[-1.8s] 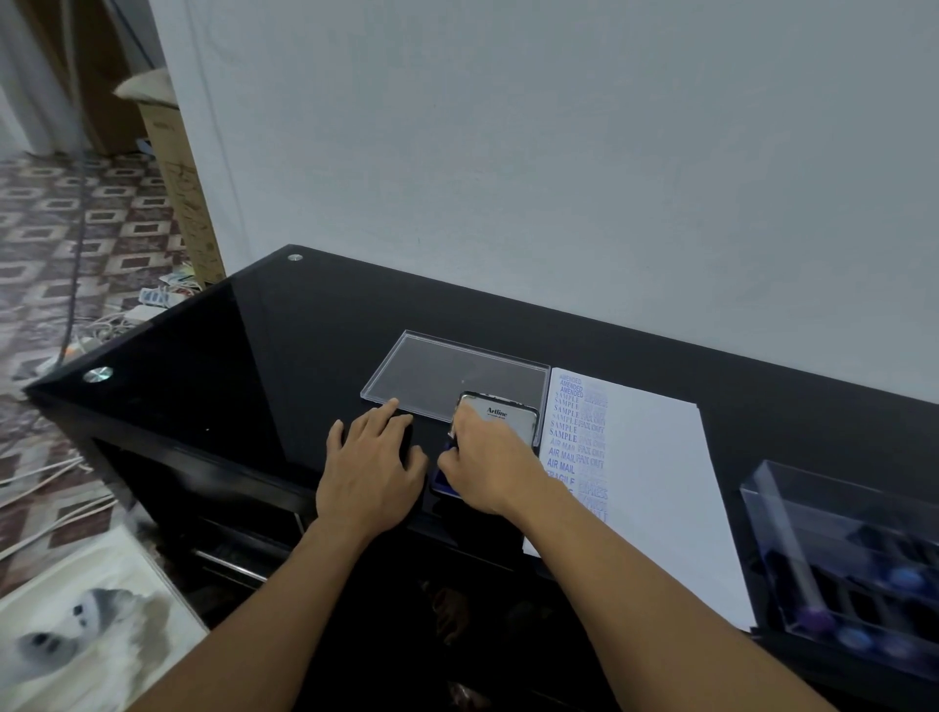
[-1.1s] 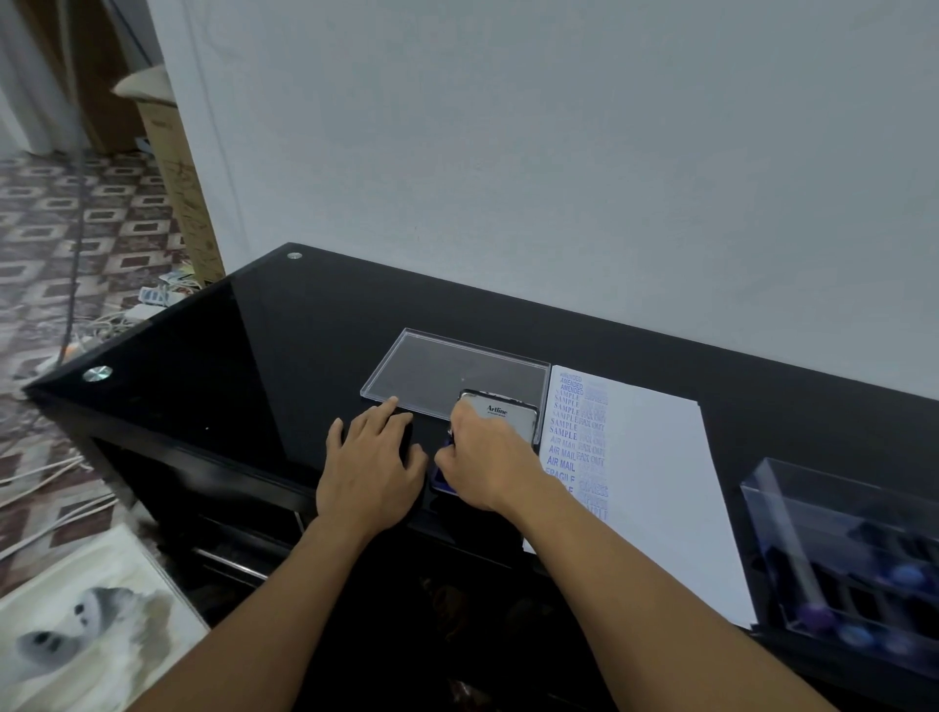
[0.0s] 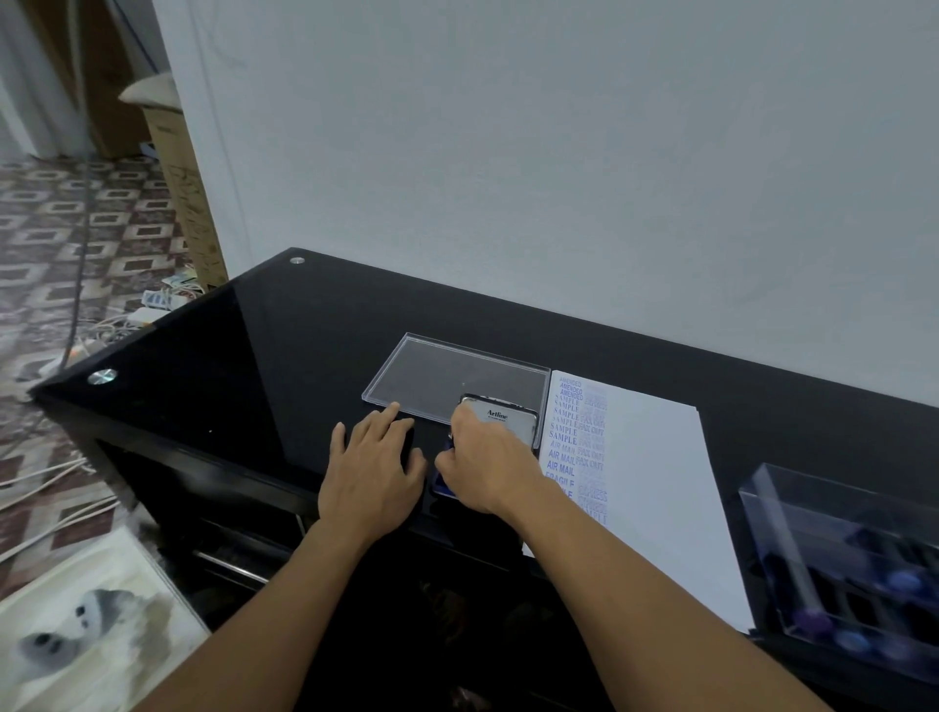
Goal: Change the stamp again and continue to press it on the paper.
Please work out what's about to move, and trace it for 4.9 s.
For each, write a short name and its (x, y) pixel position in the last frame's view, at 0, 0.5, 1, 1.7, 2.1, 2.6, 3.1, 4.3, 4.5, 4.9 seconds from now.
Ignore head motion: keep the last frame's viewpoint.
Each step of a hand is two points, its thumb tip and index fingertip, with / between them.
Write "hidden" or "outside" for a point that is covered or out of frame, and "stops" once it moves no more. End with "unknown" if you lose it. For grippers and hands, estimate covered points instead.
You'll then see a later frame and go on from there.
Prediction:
purple-handled black rubber stamp: (450, 440) (453, 440) (523, 407) (613, 503) (606, 517) (598, 518) stops
left hand: (415, 446)/(408, 416) (413, 443)/(406, 410) (446, 424)/(444, 385) (553, 486)/(560, 456) (552, 501)/(561, 466) stops
right hand: (448, 449)/(459, 441) (451, 447)/(460, 439) (515, 407)/(533, 411) (605, 483)/(616, 497) (593, 506)/(610, 516) (580, 507)/(601, 516) stops

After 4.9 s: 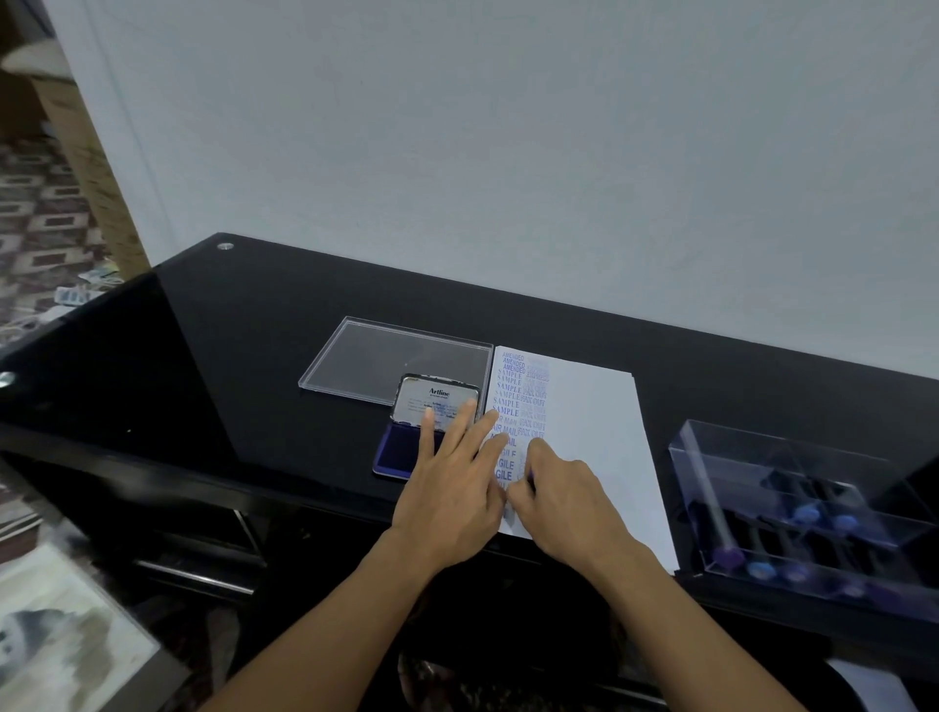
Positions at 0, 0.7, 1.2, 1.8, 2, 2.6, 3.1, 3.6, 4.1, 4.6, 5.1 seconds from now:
purple-handled black rubber stamp: (530, 480) (530, 476) (530, 477) (530, 478) (530, 478) (531, 479) (602, 440) (608, 458) (604, 466) (604, 478) (640, 478)
left hand: (494, 474)/(499, 435) (496, 472)/(499, 435) (496, 475)/(499, 433) (496, 473)/(500, 434) (498, 473)/(500, 433) (498, 472)/(500, 430) (489, 468)/(496, 431) (477, 466)/(493, 434) (477, 469)/(490, 438) (482, 474)/(490, 446) (492, 479)/(492, 447)
right hand: (513, 471)/(534, 481) (518, 468)/(537, 478) (515, 468)/(534, 475) (515, 469)/(533, 476) (511, 468)/(532, 476) (514, 468)/(534, 476) (603, 428)/(613, 441) (611, 449)/(614, 462) (606, 461)/(601, 472) (602, 471)/(595, 483) (627, 474)/(621, 478)

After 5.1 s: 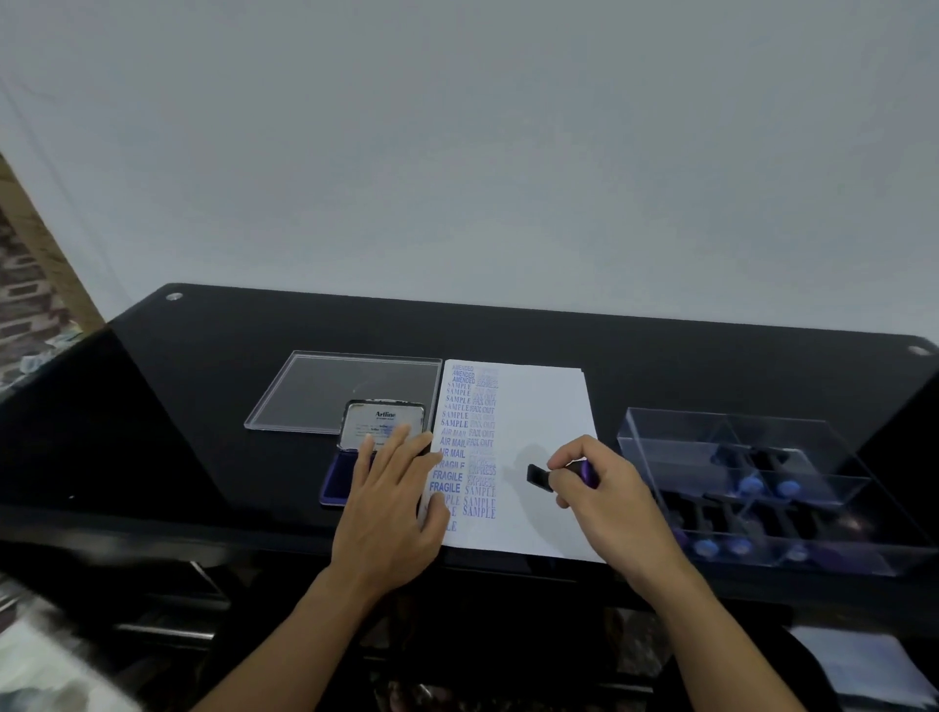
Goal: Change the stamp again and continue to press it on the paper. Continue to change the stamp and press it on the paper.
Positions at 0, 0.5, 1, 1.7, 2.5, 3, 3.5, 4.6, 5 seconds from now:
purple-handled black rubber stamp: (562, 476) (659, 435) (694, 437) (650, 449) (645, 467) stops
purple-handled black rubber stamp: (673, 527) (673, 527) (673, 527) (673, 527) (673, 527) (673, 527) (671, 519) (706, 462) (602, 447)
left hand: (437, 494)/(438, 462) (568, 480)/(571, 449) (672, 478)/(664, 441) (665, 471)/(660, 471) (642, 461)/(655, 468) (644, 491)/(656, 473) (645, 498)/(655, 477) (585, 471)/(582, 439) (476, 437)/(485, 413)
right hand: (559, 472)/(552, 478) (688, 425)/(661, 427) (684, 432)/(686, 421) (644, 443)/(652, 437) (706, 433)/(696, 439) (694, 502)/(670, 515) (677, 506)/(671, 530) (687, 455)/(698, 464) (594, 428)/(593, 450)

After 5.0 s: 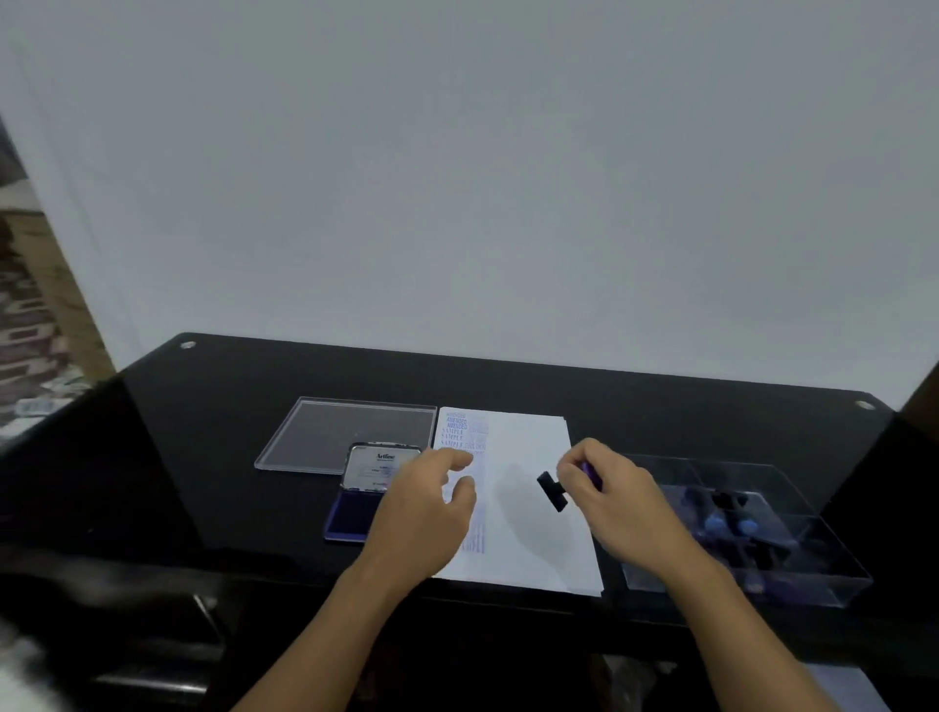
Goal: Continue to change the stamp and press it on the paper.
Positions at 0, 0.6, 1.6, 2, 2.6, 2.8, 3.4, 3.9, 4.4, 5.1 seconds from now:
purple-handled black rubber stamp: (574, 483) (408, 472) (350, 479) (345, 486) (343, 490) (343, 490) (342, 491) (341, 491) (342, 490) (348, 486)
left hand: (465, 473)/(473, 452) (291, 477)/(296, 460) (312, 497)/(305, 466) (313, 498)/(307, 469) stops
right hand: (566, 465)/(565, 484) (401, 458)/(409, 466) (341, 477)/(353, 482) (336, 484)/(352, 483) (338, 485)/(352, 484) (340, 485)/(352, 483) (340, 486)/(350, 485) (341, 483)/(352, 483) stops

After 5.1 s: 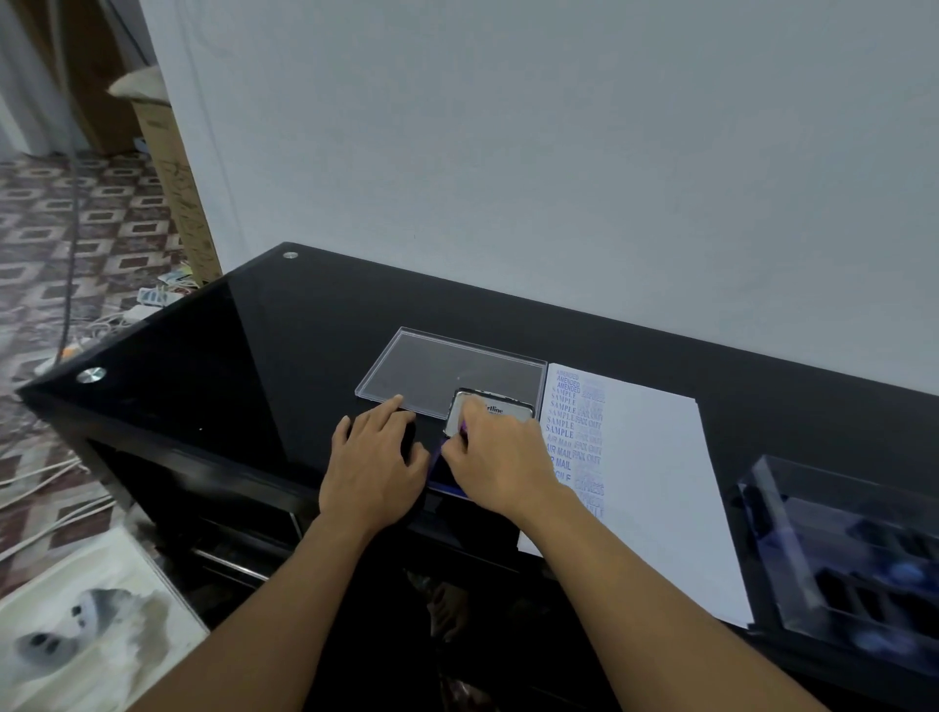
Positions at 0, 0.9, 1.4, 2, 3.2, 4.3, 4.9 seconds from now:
purple-handled black rubber stamp: (462, 437) (612, 512) (595, 524) (592, 524) stops
left hand: (416, 441)/(410, 413) (537, 488)/(549, 453) (534, 495)/(543, 458) stops
right hand: (456, 426)/(469, 430) (605, 499)/(614, 508) (583, 515)/(608, 525) (575, 517)/(606, 529) (580, 518)/(601, 517) stops

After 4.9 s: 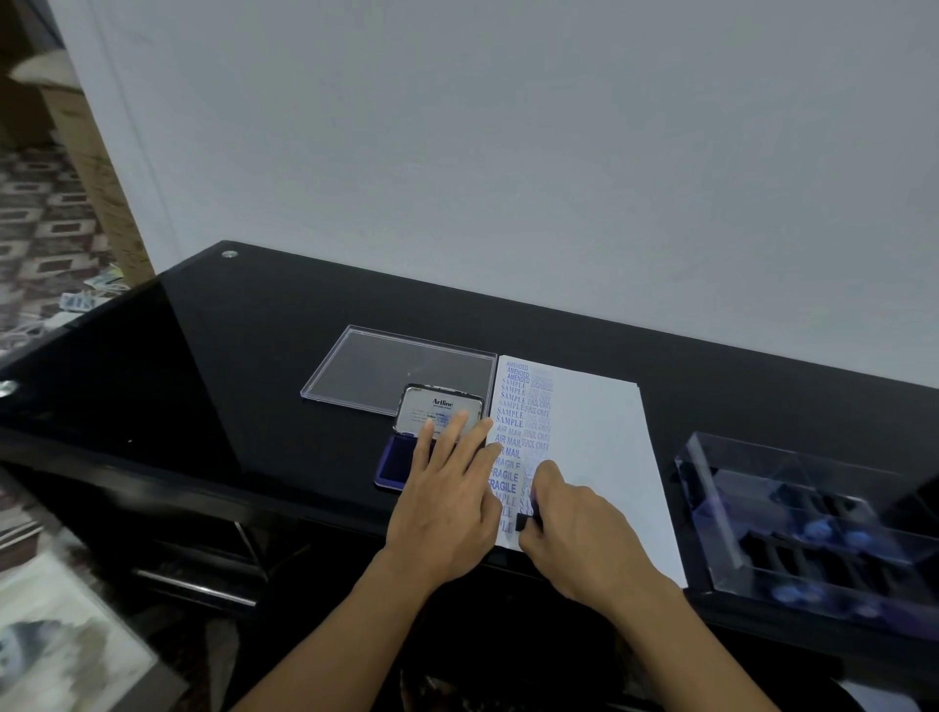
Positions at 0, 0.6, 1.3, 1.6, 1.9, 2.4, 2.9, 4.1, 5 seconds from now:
purple-handled black rubber stamp: (531, 512) (566, 461) (575, 455) (537, 434) (459, 418) (407, 426) (396, 435) stops
left hand: (484, 486)/(490, 454) (480, 482)/(487, 449) (466, 459)/(472, 434) (379, 423)/(384, 390) (340, 435)/(337, 406) (348, 437)/(342, 410) stops
right hand: (529, 505)/(543, 499) (556, 463)/(573, 462) (564, 453)/(573, 447) (530, 431)/(532, 429) (452, 398)/(460, 412) (393, 420)/(412, 426) (380, 429)/(399, 432) (389, 433)/(404, 434) (389, 433)/(404, 432)

